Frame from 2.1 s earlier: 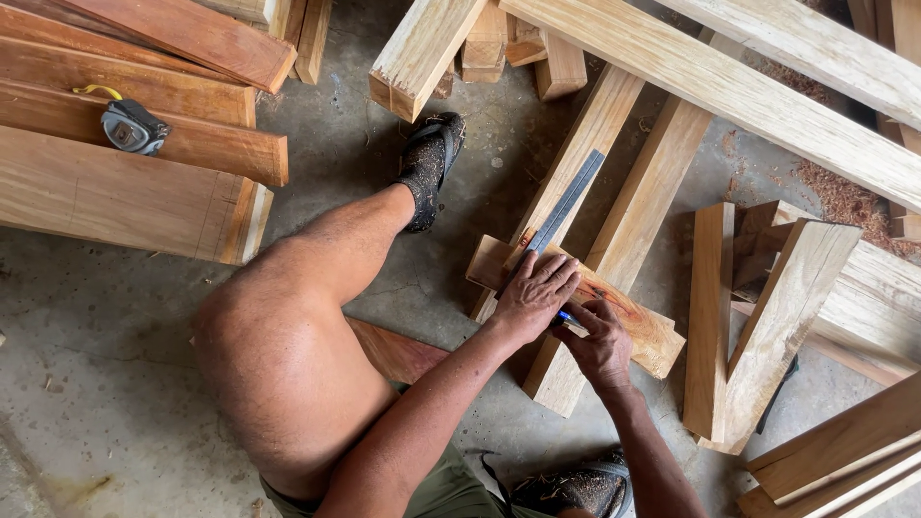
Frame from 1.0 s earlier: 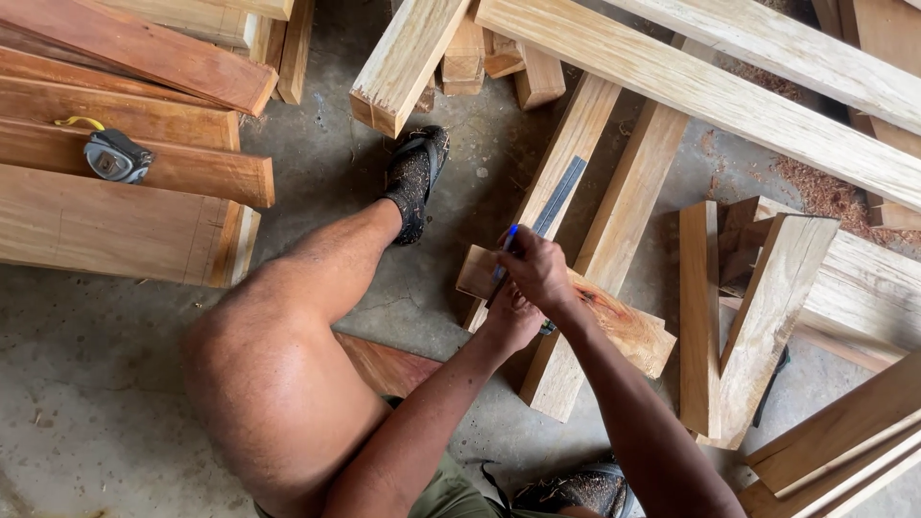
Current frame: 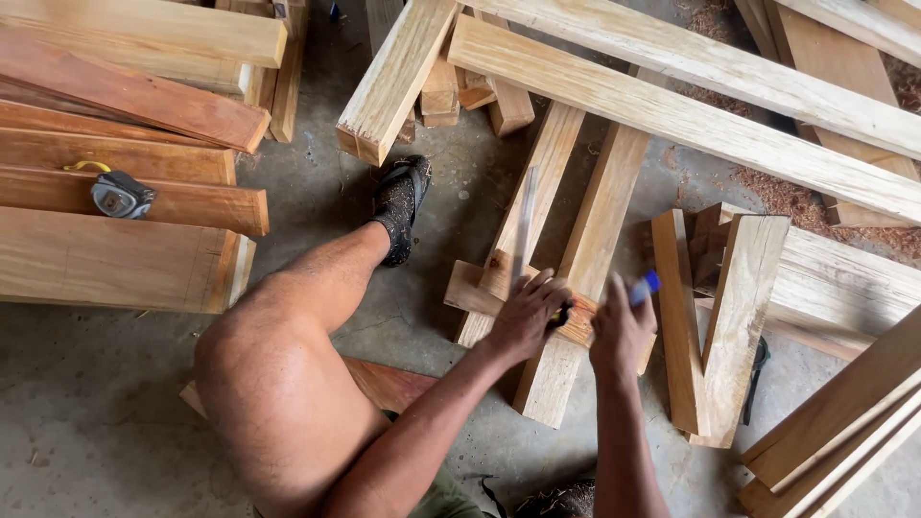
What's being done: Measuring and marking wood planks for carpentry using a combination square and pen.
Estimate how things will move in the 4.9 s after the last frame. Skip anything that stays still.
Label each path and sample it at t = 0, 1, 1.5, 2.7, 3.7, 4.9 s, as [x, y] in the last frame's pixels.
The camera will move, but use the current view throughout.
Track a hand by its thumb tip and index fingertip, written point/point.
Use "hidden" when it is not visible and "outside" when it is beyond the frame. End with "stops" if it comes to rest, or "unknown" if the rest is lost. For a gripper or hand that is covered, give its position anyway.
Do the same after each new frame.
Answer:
combination square: [522, 259] [727, 349] [765, 382] [549, 314] [555, 313] [559, 313]
blue pen: [640, 291] [697, 412] [749, 456] [562, 386] [565, 376] [568, 375]
short orange plank with reddish knot: [571, 311] [574, 335] [573, 339] [499, 309] stops
left hand: [569, 318]/[567, 292] [595, 384]/[613, 304] [577, 367]/[608, 303] [543, 345]/[546, 300] [546, 335]/[555, 320] [551, 333]/[559, 322]
right hand: [614, 282]/[609, 286] [716, 381]/[714, 352] [764, 418]/[760, 382] [548, 366]/[545, 350] [558, 356]/[553, 338] [563, 352]/[558, 336]

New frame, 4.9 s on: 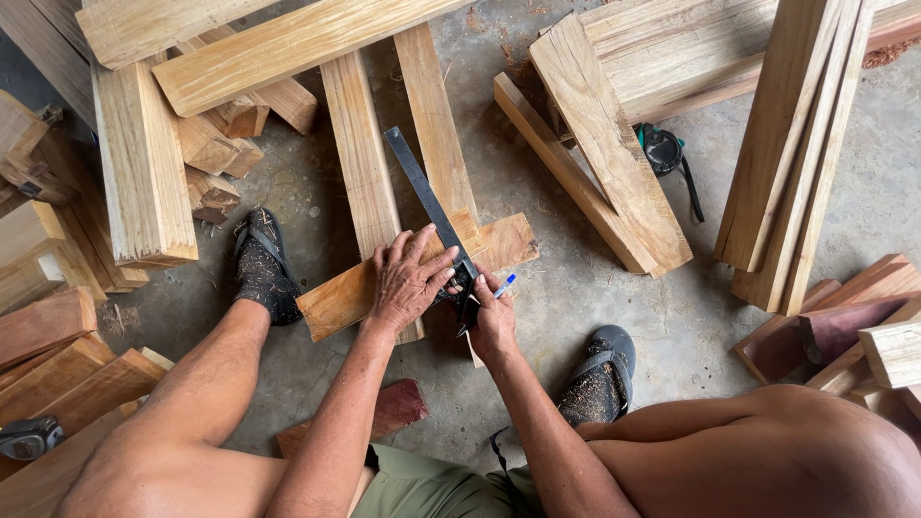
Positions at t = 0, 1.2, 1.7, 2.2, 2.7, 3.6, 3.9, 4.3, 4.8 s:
combination square: [452, 245] [450, 236] [450, 236] [444, 231] [445, 229] [360, 266] [282, 299] [336, 282] [391, 266]
blue pen: [499, 292] [492, 263] [493, 241] [471, 231] [475, 217] [370, 326] [393, 267] [418, 239] [438, 294]
short orange plank with reddish knot: [391, 281] [387, 279] [386, 279] [383, 280] [384, 278] [400, 270] [401, 276] [416, 265] [419, 253]
left hand: [450, 272]/[455, 254] [450, 273]/[459, 254] [455, 271]/[460, 253] [452, 271]/[460, 254] [453, 274]/[459, 255] [373, 274]/[359, 256] [282, 295]/[266, 272] [326, 279]/[320, 257] [393, 271]/[390, 258]
right hand: [480, 276]/[471, 262] [478, 259]/[481, 251] [476, 241]/[478, 232] [456, 231]/[458, 220] [455, 219]/[460, 209] [363, 336]/[365, 306] [416, 298]/[388, 244] [433, 290]/[420, 227] [441, 313]/[432, 278]

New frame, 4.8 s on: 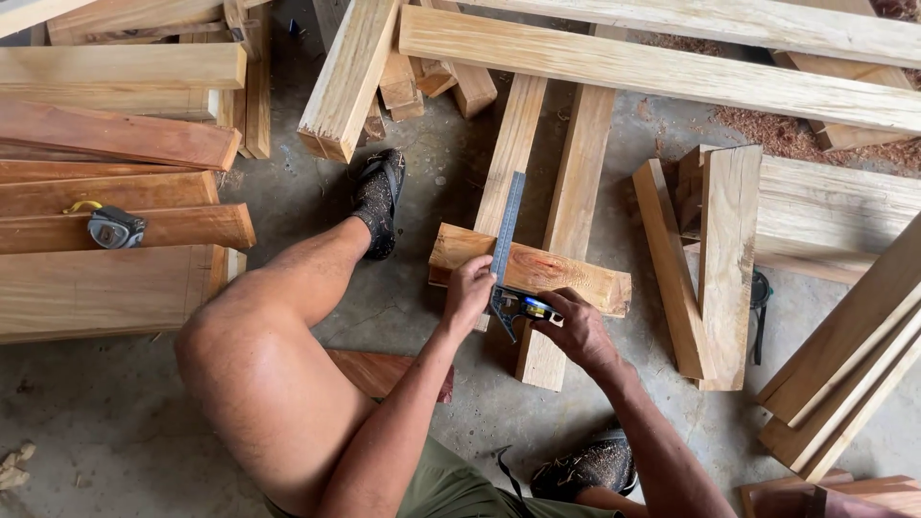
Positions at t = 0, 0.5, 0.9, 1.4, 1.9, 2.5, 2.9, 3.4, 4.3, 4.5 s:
combination square: [502, 266] [516, 240] [510, 232] [509, 230] [508, 234] [510, 208] [508, 219] [510, 211] [520, 192] [518, 196]
blue pen: [538, 308] [556, 306] [551, 305] [552, 308] [555, 302] [501, 241] [488, 245] [491, 234] [504, 216] [498, 242]
left hand: [494, 272]/[496, 260] [531, 310]/[553, 268] [547, 298]/[559, 262] [542, 296]/[557, 261] [539, 294]/[558, 262] [539, 283]/[544, 265] [548, 278]/[547, 256] [553, 274]/[538, 253] [544, 295]/[548, 268] [543, 298]/[548, 283]
right hand: [533, 325]/[539, 293] [542, 320]/[550, 291] [538, 316]/[549, 289] [538, 316]/[547, 289] [539, 315]/[546, 287] [491, 247]/[491, 242] [480, 262]/[496, 255] [482, 251]/[496, 248] [493, 229]/[506, 225] [493, 224]/[497, 221]

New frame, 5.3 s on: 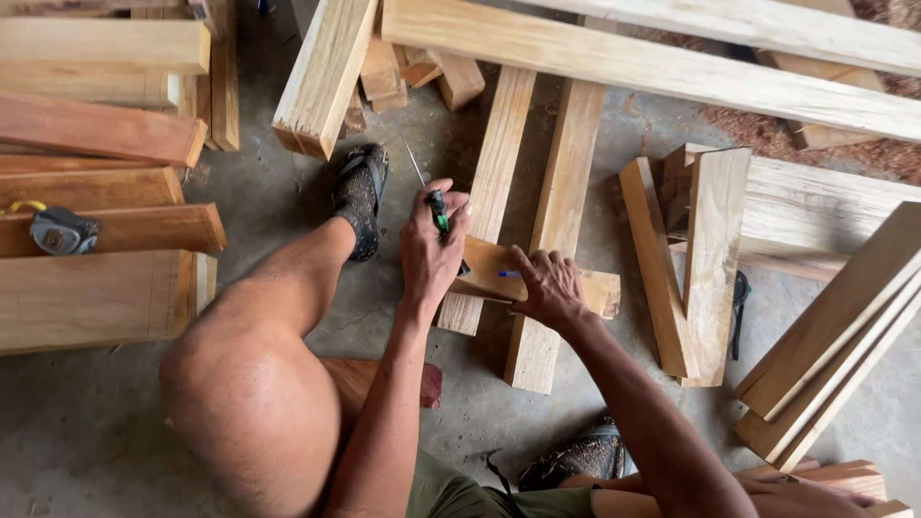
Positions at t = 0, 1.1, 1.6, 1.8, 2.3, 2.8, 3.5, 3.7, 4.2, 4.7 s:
combination square: [437, 210] [508, 228] [496, 227] [542, 254] [616, 343] [695, 322] [680, 312] [658, 312] [474, 243] [380, 230]
blue pen: [509, 273] hidden hidden hidden [644, 400] [703, 404] [696, 403] [682, 403] [524, 342] [506, 279]
short pale plank with rough end: [604, 295] [604, 295] [604, 295] [604, 295] [604, 295] [495, 279] [494, 225] [518, 250] [504, 269] [504, 269]
left hand: [460, 205]/[448, 182] [542, 230]/[525, 210] [530, 227]/[514, 204] [570, 263]/[561, 231] [623, 399]/[622, 331] [465, 303]/[491, 247] [466, 219]/[499, 245] [495, 282]/[491, 243] [491, 245]/[492, 248] [398, 223]/[395, 218]

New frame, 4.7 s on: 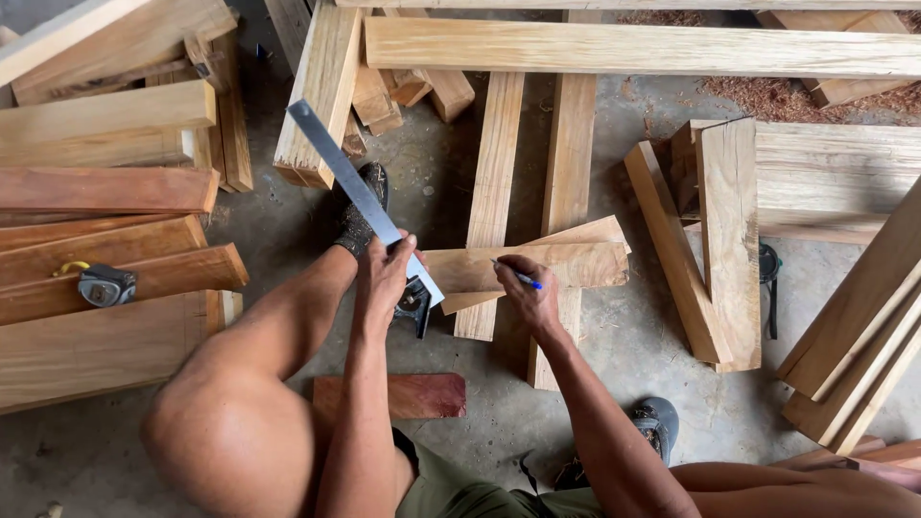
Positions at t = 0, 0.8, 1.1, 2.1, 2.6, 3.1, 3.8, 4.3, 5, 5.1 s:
combination square: [396, 248] [489, 279] [520, 281] [523, 268] [523, 267] [524, 266] [529, 265] [527, 272] stops
blue pen: [521, 276] [540, 338] [551, 332] [552, 321] [554, 320] [595, 295] [559, 274] [551, 315] stops
left hand: [411, 239]/[408, 235] [501, 276]/[497, 290] [518, 291]/[504, 255] [518, 296]/[523, 275] [520, 295]/[525, 274] [520, 294]/[522, 275] [522, 295]/[528, 275] stops
right hand: [499, 265]/[500, 262] [516, 328]/[507, 317] [531, 317]/[524, 308] [534, 306]/[529, 293] [535, 305]/[529, 292] [600, 277]/[574, 284] [549, 276]/[544, 265] [543, 303]/[536, 303] [541, 304]/[535, 295] [541, 304]/[536, 295]

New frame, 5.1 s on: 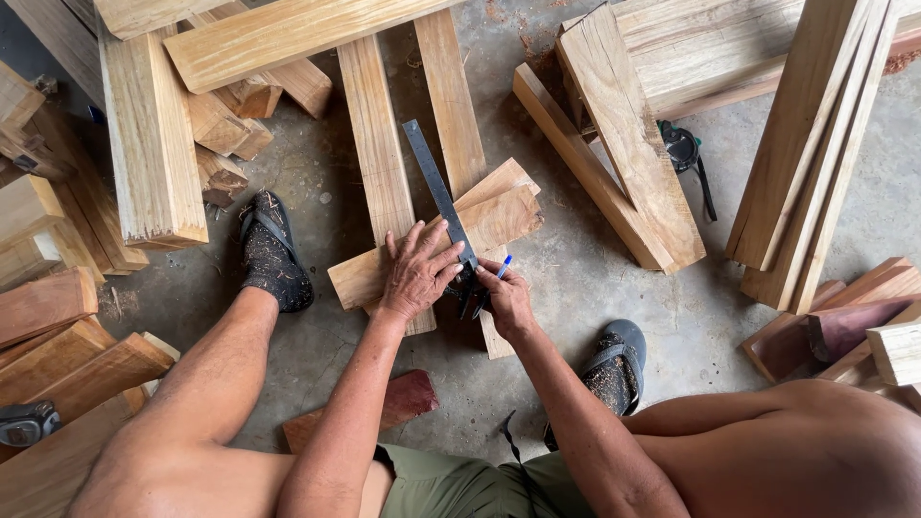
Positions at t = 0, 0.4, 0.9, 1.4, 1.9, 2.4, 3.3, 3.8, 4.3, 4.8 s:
combination square: [459, 240] [459, 238] [460, 236] [461, 236] [462, 236] [464, 235] [355, 277] [373, 273] [361, 249] [350, 248]
blue pen: [499, 273] [500, 272] [510, 268] [519, 248] [489, 222] [515, 263] [406, 306] [427, 294] [430, 290] [429, 284]
left hand: [460, 268]/[462, 248] [462, 266]/[463, 246] [462, 267]/[463, 247] [465, 268]/[465, 247] [465, 266]/[468, 246] [468, 266]/[468, 245] [354, 274]/[365, 266] [379, 290]/[348, 252] [421, 285]/[408, 250] [415, 274]/[406, 242]
right hand: [480, 269]/[473, 260] [481, 268]/[475, 259] [505, 245]/[489, 259] [530, 222]/[504, 239] [479, 226]/[471, 214] [502, 266]/[509, 271] [412, 319]/[399, 286] [430, 311]/[417, 283] [427, 305]/[415, 280] [429, 299]/[416, 274]

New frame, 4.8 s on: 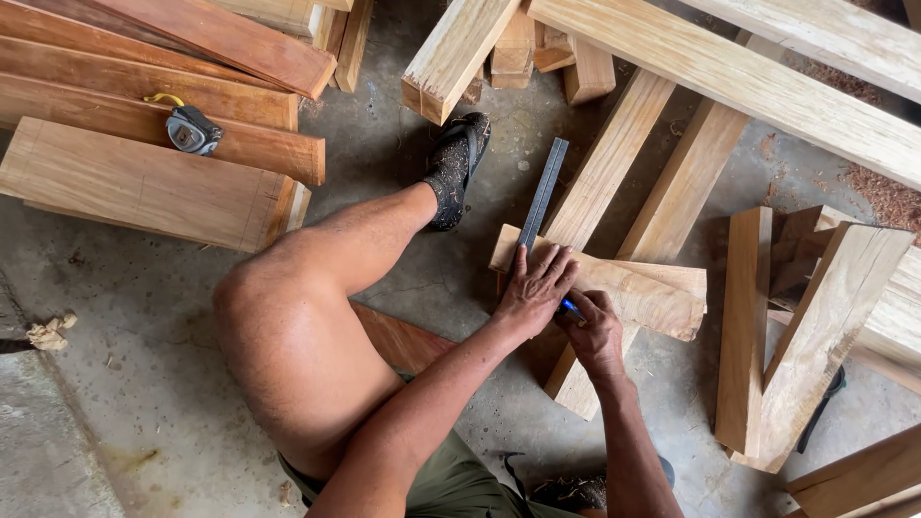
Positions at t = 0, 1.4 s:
combination square: [530, 230] [540, 211]
blue pen: [570, 307] [507, 248]
right hand: [559, 317]/[566, 291] [499, 246]/[519, 239]

